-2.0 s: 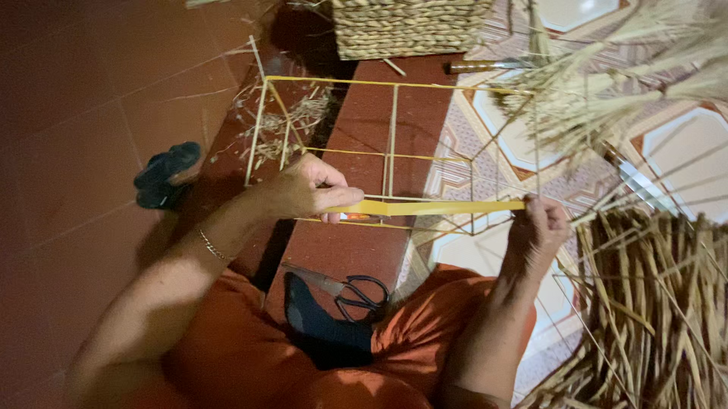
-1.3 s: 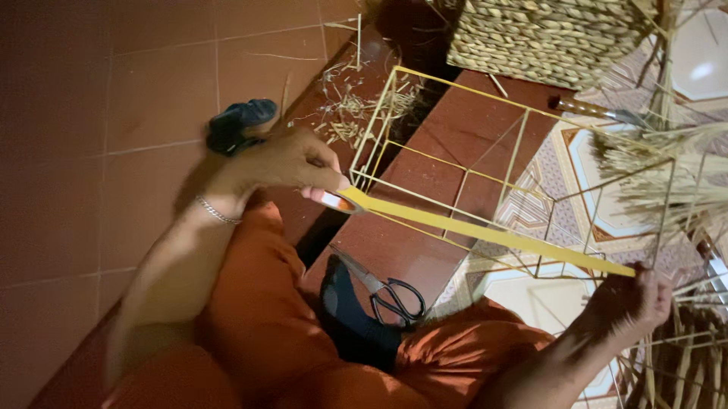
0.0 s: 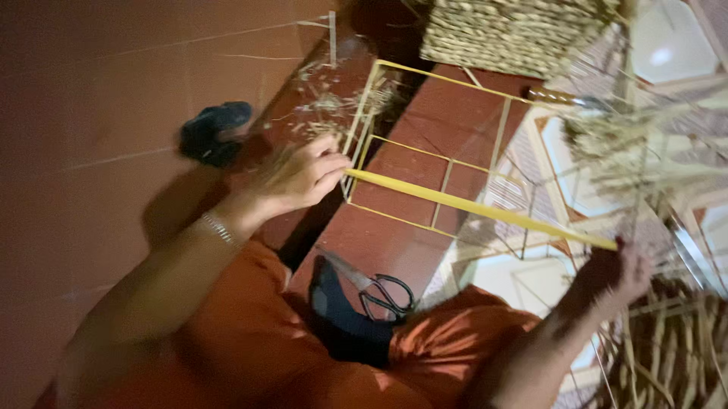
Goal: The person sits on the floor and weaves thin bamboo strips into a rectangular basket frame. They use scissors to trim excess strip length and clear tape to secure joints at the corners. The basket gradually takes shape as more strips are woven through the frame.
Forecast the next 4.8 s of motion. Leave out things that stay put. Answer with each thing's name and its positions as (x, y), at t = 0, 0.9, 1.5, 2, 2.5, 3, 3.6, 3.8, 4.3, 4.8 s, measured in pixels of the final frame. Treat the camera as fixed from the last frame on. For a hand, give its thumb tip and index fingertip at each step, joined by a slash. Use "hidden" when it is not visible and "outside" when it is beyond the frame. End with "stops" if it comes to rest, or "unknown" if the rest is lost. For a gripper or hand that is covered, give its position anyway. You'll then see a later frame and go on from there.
rectangular wire basket frame: (483, 170) (500, 173) (493, 173) (487, 170) (468, 173) (490, 173) (493, 172) (493, 170) stops
left hand: (343, 174)/(342, 167) (374, 225)/(379, 214) (379, 223)/(381, 215) (379, 225)/(364, 217) (367, 230)/(365, 223) (363, 234)/(357, 225) (373, 233)/(360, 224) (372, 229)/(357, 222) (374, 231)/(361, 220) (379, 232)/(364, 223)
right hand: (633, 247)/(631, 247) (618, 222)/(608, 227) (550, 221)/(552, 204) (512, 218)/(523, 199) (647, 240)/(627, 206) (624, 232)/(629, 214) (609, 228)/(590, 220) (597, 233)/(586, 212) (549, 223)/(550, 215) (542, 226)/(536, 205)

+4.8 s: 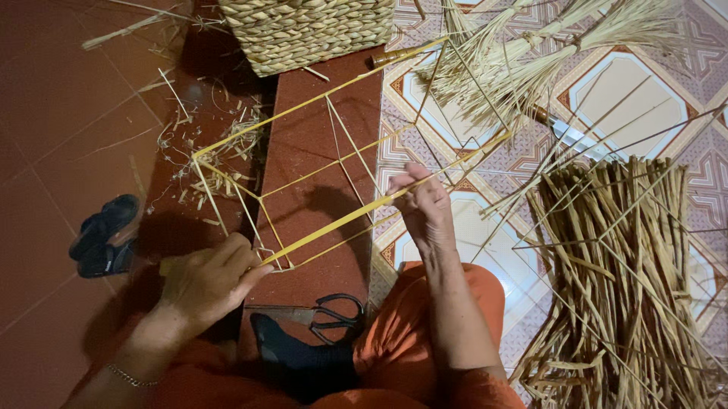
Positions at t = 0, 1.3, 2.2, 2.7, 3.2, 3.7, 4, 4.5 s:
roll of yellow tape: (171, 267) (173, 262) (177, 266) (180, 260) stops
left hand: (268, 270)/(247, 270) (260, 271)/(260, 266) (268, 270)/(257, 269) (278, 269)/(255, 267) (276, 272)/(255, 271) (276, 264)/(257, 264) (273, 259)/(253, 262) (272, 258)/(271, 256)
right hand: (418, 188)/(408, 170) (412, 179)/(404, 179) (512, 130)/(501, 124) (401, 184)/(386, 162) (390, 203)/(377, 188) (382, 196)/(379, 199) (377, 198)/(377, 195) (383, 194)/(376, 202)

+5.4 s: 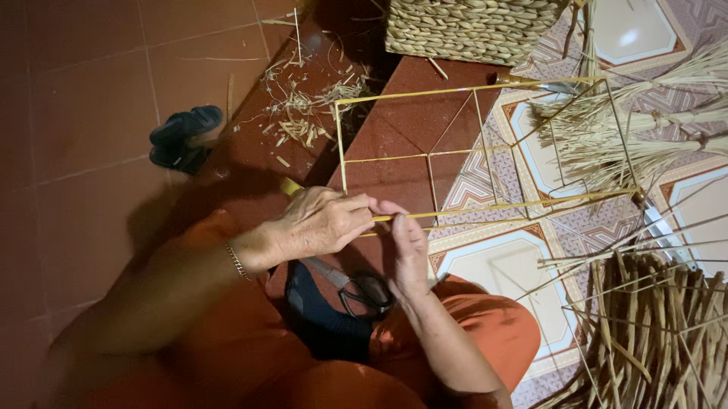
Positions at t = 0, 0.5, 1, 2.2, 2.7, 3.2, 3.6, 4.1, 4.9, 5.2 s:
rectangular wire basket frame: (472, 156) (474, 155) (480, 156) (476, 150) (475, 145) (481, 140) (476, 139) (483, 140) (491, 107) (516, 126)
roll of yellow tape: (293, 190) (293, 192) (297, 189) hidden hidden (340, 194) (333, 203) (336, 208) (610, 98) (606, 185)
left hand: (370, 223)/(364, 215) (368, 225)/(353, 225) (371, 229)/(355, 222) (356, 224)/(354, 212) (365, 215)/(366, 190) (344, 218)/(335, 198) (346, 185)/(334, 200) (351, 188)/(336, 202) (579, 84)/(627, 82) (635, 138)/(629, 161)
right hand: (403, 218)/(385, 206) (472, 198)/(445, 183) (420, 208)/(394, 195) (379, 219)/(381, 213) (360, 212)/(369, 208) (372, 189)/(382, 191) (370, 190)/(381, 188) (360, 191)/(376, 182) outside/(719, 113) (693, 193)/(679, 204)

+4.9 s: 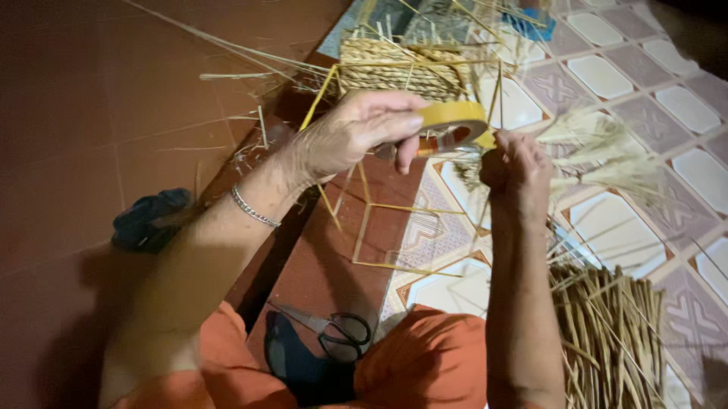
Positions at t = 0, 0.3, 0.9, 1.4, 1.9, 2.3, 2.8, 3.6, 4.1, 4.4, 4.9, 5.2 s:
rectangular wire basket frame: (398, 159) (415, 170) (433, 179) (426, 170) (428, 173) (432, 171) (425, 166) (428, 168) (439, 166) stops
roll of yellow tape: (432, 130) (454, 178) (376, 163) (300, 148) (296, 156) (286, 147) (271, 135) (304, 163) (306, 165) (301, 168) hidden hidden
left hand: (415, 121)/(440, 125) (454, 150)/(463, 167) (383, 129)/(379, 147) (341, 145)/(312, 134) (345, 150)/(302, 137) (351, 147)/(355, 139) (349, 141)/(338, 153) (386, 170)/(374, 177) (379, 174)/(376, 181) (389, 185)/(372, 182) (385, 187)/(389, 177) (383, 179)/(392, 167)
right hand: (511, 133)/(506, 150) (514, 194)/(513, 203) (524, 207)/(521, 217) (521, 200)/(521, 210) (520, 202)/(521, 213) (527, 199)/(526, 207) (499, 176)/(504, 174) (526, 162)/(541, 163) (438, 181)/(445, 172) (445, 180)/(475, 173) (465, 180)/(479, 175) (435, 182)/(441, 162)

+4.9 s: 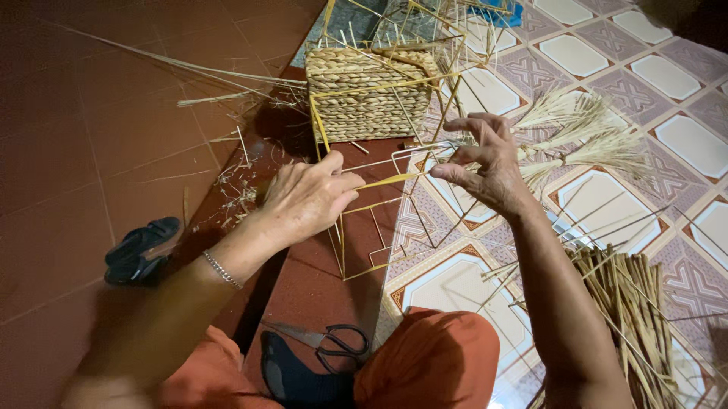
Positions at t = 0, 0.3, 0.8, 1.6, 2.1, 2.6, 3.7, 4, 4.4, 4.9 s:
roll of yellow tape: hidden hidden hidden hidden hidden (281, 193) (305, 216) (312, 222) stops
black-handled scissors: (322, 341) (322, 341) (322, 341) (322, 341) (322, 341) (322, 341) (322, 335) (355, 327) (368, 299) (354, 262)
left hand: (354, 195)/(357, 185) (350, 188)/(358, 175) (353, 191)/(346, 190) (356, 190)/(343, 190) (355, 193)/(342, 191) (345, 188)/(341, 188) (332, 195)/(337, 167) (337, 189)/(332, 187) (334, 190)/(328, 191) (339, 194)/(332, 193)
right hand: (433, 178)/(448, 171) (402, 184)/(405, 163) (398, 177)/(402, 157) (478, 152)/(501, 158) (500, 154)/(510, 166) (510, 161)/(508, 149) (349, 348)/(346, 325) (361, 343)/(364, 311) (416, 333)/(375, 284) (391, 293)/(365, 262)

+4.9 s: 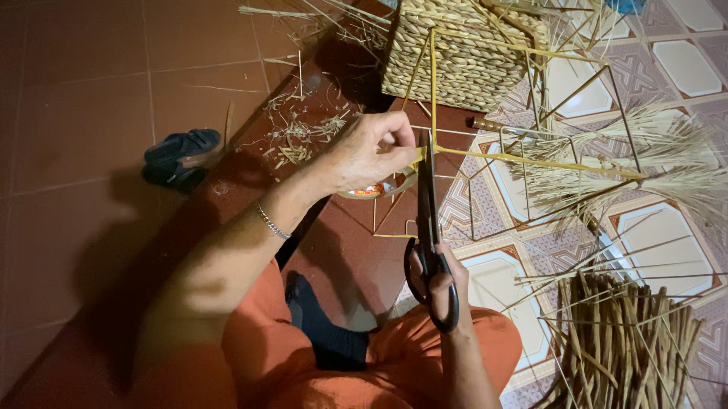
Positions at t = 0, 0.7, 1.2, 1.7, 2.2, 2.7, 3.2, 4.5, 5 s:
rectangular wire basket frame: (495, 136) (499, 135) (499, 135) (499, 135) (510, 137) (503, 135) (482, 124) (470, 126) (475, 121)
roll of yellow tape: (375, 182) (329, 178) (380, 195) (392, 186) (390, 191) (392, 188) (353, 165) (333, 157) (417, 219)
black-handled scissors: (429, 239) (404, 261) (352, 269) (362, 271) stops
left hand: (413, 154)/(405, 151) (368, 157)/(363, 158) (400, 190)/(392, 191) (415, 174)/(412, 172) (412, 182)/(411, 178) (411, 181)/(412, 175) (383, 139)/(381, 139) (347, 125)/(349, 126) (436, 206)/(439, 206)
right hand: (447, 277)/(414, 232) (395, 273)/(406, 239) (359, 293)/(365, 264) (453, 197)/(461, 192) (447, 154)/(439, 129) (431, 155)/(441, 148) (574, 122)/(592, 108) (560, 164)/(547, 193) (560, 183)/(572, 158)

